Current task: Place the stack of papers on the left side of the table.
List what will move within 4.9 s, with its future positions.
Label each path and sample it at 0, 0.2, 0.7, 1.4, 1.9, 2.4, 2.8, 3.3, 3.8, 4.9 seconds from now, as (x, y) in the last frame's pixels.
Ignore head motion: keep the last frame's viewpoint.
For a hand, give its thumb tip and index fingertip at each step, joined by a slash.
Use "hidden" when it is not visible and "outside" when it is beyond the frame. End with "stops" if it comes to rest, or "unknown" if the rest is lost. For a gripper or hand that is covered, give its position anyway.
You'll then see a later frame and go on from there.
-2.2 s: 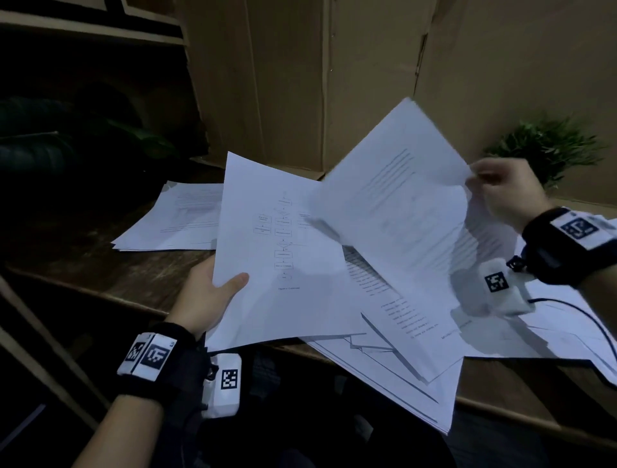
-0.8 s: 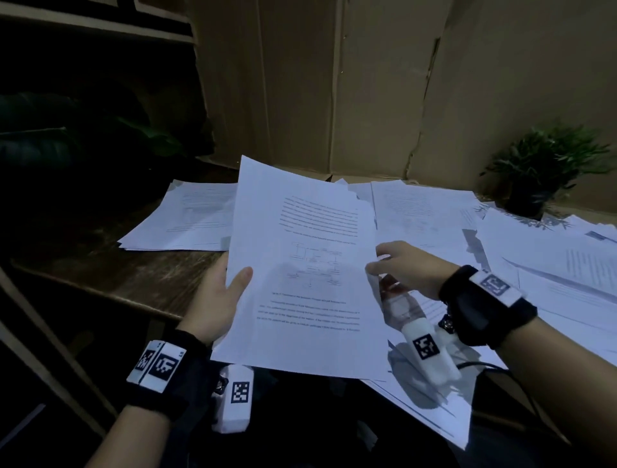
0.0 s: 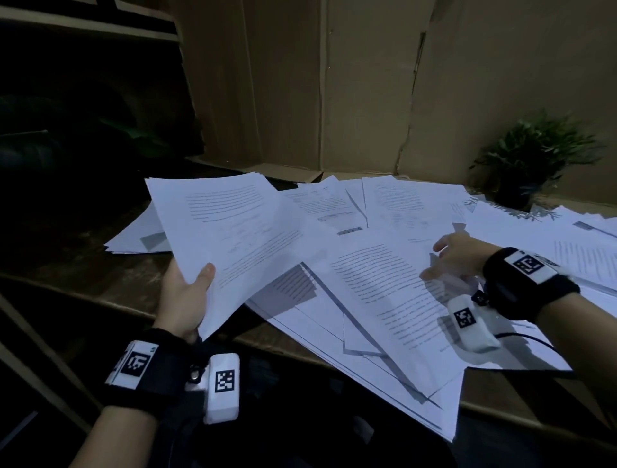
stack of white papers: (236, 241) (241, 240) (256, 250) (248, 260) (241, 258) (265, 263) (230, 246) (230, 248) (258, 253) (241, 271)
sheet with text and diagram: (239, 239) (244, 238) (258, 245) (240, 200) (236, 209) hidden hidden hidden hidden hidden
sheet with dense text: (390, 299) (391, 295) (379, 219) (252, 287) (304, 276) (262, 253) (225, 236) (233, 239) (254, 244) hidden
mostly blank white sheet: hidden hidden (400, 333) (400, 333) (400, 333) (400, 333) (400, 333) (398, 294) (374, 202) (240, 262)
left hand: (209, 262)/(206, 242) (211, 263)/(208, 243) (221, 264)/(221, 245) (234, 254)/(235, 241) (233, 269)/(233, 246) (236, 271)/(231, 244) (200, 265)/(200, 244) (204, 264)/(205, 244) (217, 266)/(225, 247) (215, 255)/(224, 245)
right hand: (422, 278)/(441, 256) (422, 280)/(427, 260) (439, 183)/(432, 188) (235, 247)/(218, 242) (353, 266)/(375, 250) (321, 228)/(325, 244) (439, 253)/(445, 259) (419, 274)/(433, 267) (422, 145)/(398, 151) (237, 252)/(222, 251)

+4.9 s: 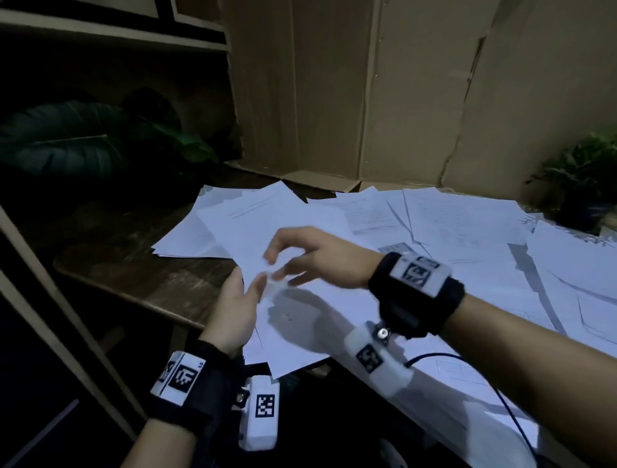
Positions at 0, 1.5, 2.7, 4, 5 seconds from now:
stack of white papers: (284, 285) (298, 280) (305, 269) (301, 267) (281, 157)
mostly blank white sheet: (294, 280) (322, 234) (319, 255) (306, 257) (297, 152)
left hand: (261, 266)/(268, 256) (260, 275)/(272, 258) (264, 270)/(262, 255) (267, 285)/(270, 259) (269, 203)/(272, 191)
right hand: (286, 267)/(271, 265) (372, 255)/(379, 248) (384, 243)/(400, 250) (349, 272)/(346, 283) (373, 215)/(383, 227)

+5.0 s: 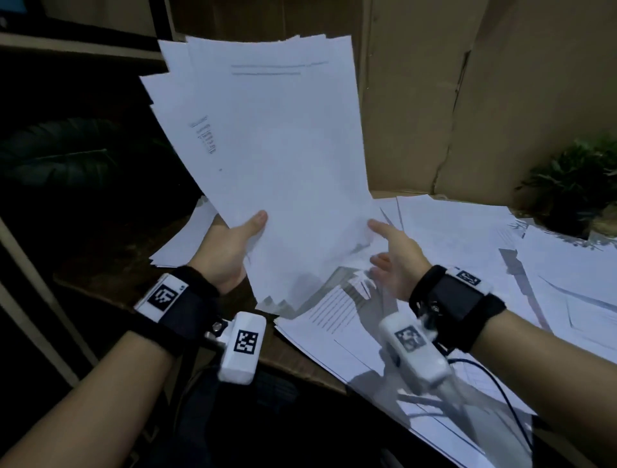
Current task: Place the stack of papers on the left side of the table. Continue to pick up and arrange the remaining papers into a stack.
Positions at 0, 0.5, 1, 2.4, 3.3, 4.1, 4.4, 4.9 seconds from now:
stack of white papers: (275, 169) (277, 160) (318, 151) (293, 208) (230, 226) (236, 239) stops
mostly blank white sheet: (289, 164) (286, 165) (332, 156) (299, 208) (232, 224) (237, 236) stops
sheet with printed table: (470, 368) (470, 368) (470, 368) (470, 368) (470, 368) (470, 368) (466, 347) (433, 297)
left hand: (263, 214)/(266, 201) (290, 217)/(292, 197) (274, 223)/(282, 202) (266, 254)/(273, 245) (216, 232)/(225, 246) (334, 317)/(335, 292) (333, 317)/(336, 302) (381, 310)/(383, 281)
right hand: (364, 223)/(376, 234) (331, 238)/(304, 245) (351, 221)/(352, 211) (326, 246)/(319, 252) (358, 242)/(351, 246) (480, 309)/(472, 283) (471, 309)/(466, 289) (382, 253)/(363, 253)

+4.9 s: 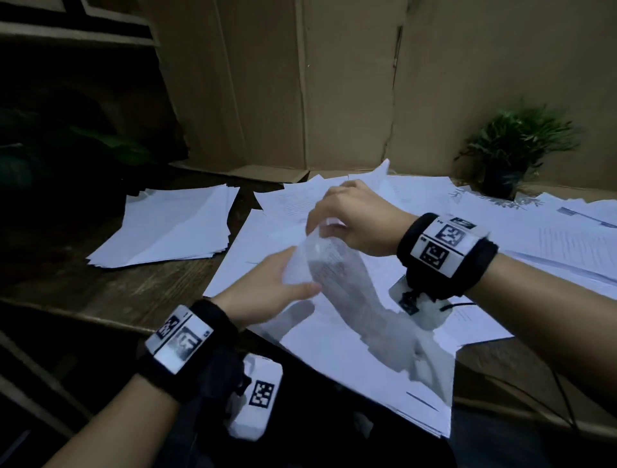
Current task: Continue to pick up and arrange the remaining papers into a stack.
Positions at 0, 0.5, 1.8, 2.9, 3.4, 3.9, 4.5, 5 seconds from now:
sheet with printed table: (352, 261) (272, 223) (235, 214) (202, 245) (206, 243) (219, 202) (239, 154) (235, 162)
sheet with printed paragraphs: hidden (393, 299) (395, 292) (283, 279) (283, 277) (286, 269) (291, 251) (290, 250)
left hand: (321, 281)/(323, 254) (243, 261)/(246, 247) (218, 262)/(220, 248) (241, 241)/(242, 236) (233, 280)/(239, 253) (222, 280)/(239, 245) (229, 273)/(229, 246) (229, 266)/(239, 248)
right hand: (320, 228)/(303, 230) (390, 249)/(399, 262) (406, 258)/(404, 241) (249, 235)/(239, 244) (307, 235)/(322, 237) (329, 247)/(341, 243) (339, 239)/(327, 233) (338, 235)/(322, 225)

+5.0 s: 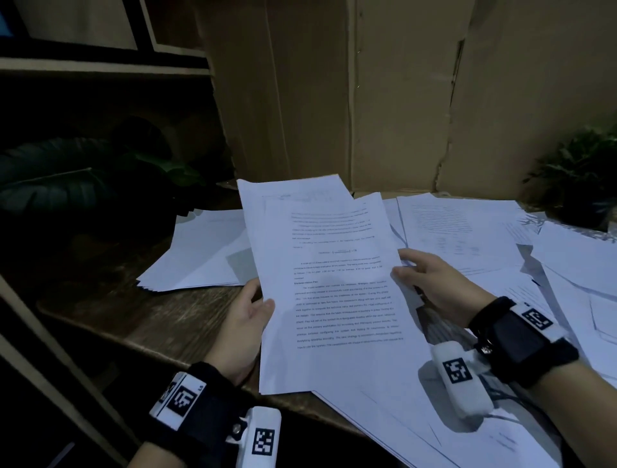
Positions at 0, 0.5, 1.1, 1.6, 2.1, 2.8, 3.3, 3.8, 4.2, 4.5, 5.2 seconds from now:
sheet with printed table: (289, 193) (274, 217) (266, 220) (208, 249) (177, 271) (190, 243) (218, 240) (212, 247) (218, 262) hidden hidden
sheet with printed paragraphs: (339, 285) (342, 290) (348, 270) (308, 267) (255, 257) (287, 273) (244, 229) (240, 229) hidden hidden hidden
printed text sheet: hidden hidden hidden hidden (436, 352) (417, 259) (302, 293) (318, 315) (315, 310) (307, 298) (306, 302)
bundle of printed sheets: (434, 415) (434, 415) (434, 415) (434, 415) (434, 415) (434, 415) (434, 415) (434, 415) (434, 415) (434, 415) (488, 418)
left hand: (273, 300)/(285, 280) (277, 299)/(283, 280) (281, 305)/(275, 277) (265, 302)/(273, 278) (236, 289)/(250, 273) (259, 300)/(262, 274) (270, 287)/(279, 272) (259, 302)/(272, 281) (262, 299)/(267, 278) (251, 289)/(255, 273) (256, 293)/(264, 275)
right hand: (394, 270)/(376, 258) (394, 272)/(402, 281) (387, 270)/(382, 272) (384, 299)/(369, 298) (440, 315)/(423, 281) (419, 215)/(405, 224) (291, 333)/(269, 327) (380, 290)/(392, 288) (371, 277)/(371, 257) (533, 335)/(521, 340) outside

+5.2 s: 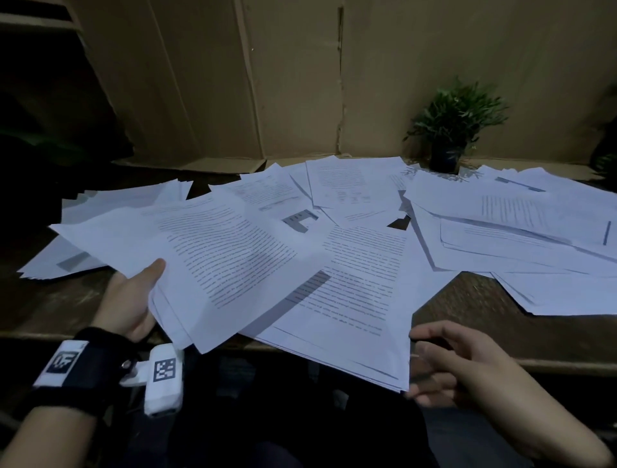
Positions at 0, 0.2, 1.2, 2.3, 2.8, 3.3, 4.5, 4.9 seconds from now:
printed text sheet: (220, 261) (224, 261) (234, 263) (224, 261) (259, 288) (294, 311) (261, 369) (258, 369)
bundle of printed sheets: (347, 299) (347, 292) (350, 284) (412, 223) (441, 194) (403, 215) (325, 268) (343, 265)
left hand: (166, 259)/(173, 242) (164, 259)/(171, 243) (169, 259)/(176, 240) (160, 260)/(166, 248) (195, 269)/(204, 253) (224, 277)/(204, 235) (211, 264)/(217, 246) (212, 266)/(214, 247)
right hand: (416, 350)/(407, 344) (407, 329)/(401, 316) (383, 306)/(392, 283) (471, 265)/(464, 241) (481, 240)/(490, 220) (436, 266)/(437, 251) (412, 229)/(428, 253) (443, 217)/(434, 218)

